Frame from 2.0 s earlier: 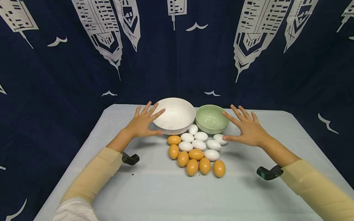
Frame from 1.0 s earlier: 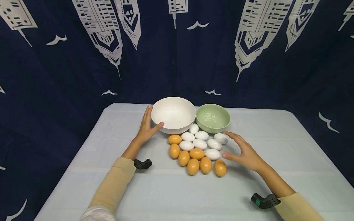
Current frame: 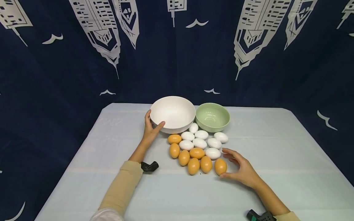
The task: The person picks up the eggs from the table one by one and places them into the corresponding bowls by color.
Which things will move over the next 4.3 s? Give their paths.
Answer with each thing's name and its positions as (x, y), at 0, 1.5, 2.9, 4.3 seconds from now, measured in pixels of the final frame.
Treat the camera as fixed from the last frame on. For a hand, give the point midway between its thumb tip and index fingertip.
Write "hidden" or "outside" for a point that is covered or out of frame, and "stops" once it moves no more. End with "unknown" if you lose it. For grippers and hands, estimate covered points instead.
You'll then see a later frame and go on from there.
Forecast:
brown egg: (221, 166) (221, 166) (221, 155) (212, 145)
right hand: (225, 162) (224, 164) (225, 155) (216, 144)

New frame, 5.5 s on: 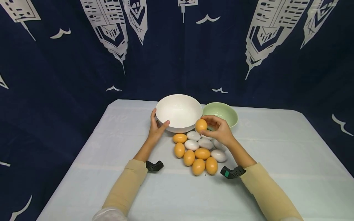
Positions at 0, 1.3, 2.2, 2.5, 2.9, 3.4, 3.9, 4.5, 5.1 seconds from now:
brown egg: (201, 126) (184, 111) (176, 112) (177, 116) (178, 119) stops
right hand: (205, 125) (187, 109) (178, 111) (179, 115) (181, 119) (181, 120) (182, 116) (190, 115) (199, 123)

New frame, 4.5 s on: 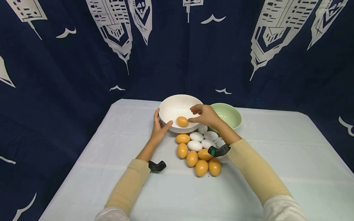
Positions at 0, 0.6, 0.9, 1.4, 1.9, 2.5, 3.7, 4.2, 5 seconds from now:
right hand: (193, 115) (203, 123) (208, 132) (212, 146) (217, 159) (220, 166) (219, 170) (220, 172) (219, 175)

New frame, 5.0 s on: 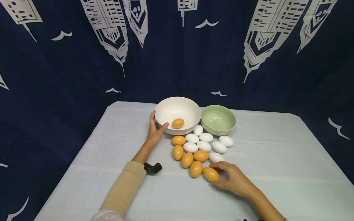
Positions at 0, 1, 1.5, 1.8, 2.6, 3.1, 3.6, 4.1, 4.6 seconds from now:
brown egg: (211, 174) (213, 171) (213, 164) (211, 156) (197, 138) (190, 126) (182, 122) (175, 123) (175, 125)
right hand: (213, 176) (215, 171) (216, 164) (214, 156) (201, 138) (193, 126) (186, 120) (179, 122) (178, 124)

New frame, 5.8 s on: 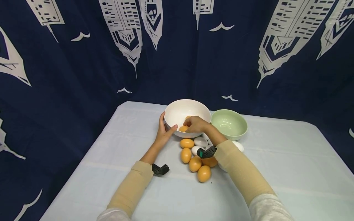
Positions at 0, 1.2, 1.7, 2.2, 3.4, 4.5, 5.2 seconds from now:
right hand: (189, 128) (191, 121) (196, 124) (202, 133) (214, 154) (212, 169) (211, 172)

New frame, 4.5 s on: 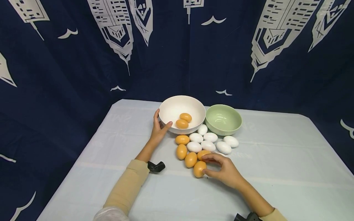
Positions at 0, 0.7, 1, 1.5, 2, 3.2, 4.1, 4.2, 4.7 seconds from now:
brown egg: (200, 169) (200, 170) (200, 170) (200, 173) (201, 174) (201, 172) (198, 156) (197, 154) (195, 139)
right hand: (206, 164) (205, 168) (205, 170) (202, 173) (202, 175) (201, 173) (199, 158) (198, 155) (197, 139)

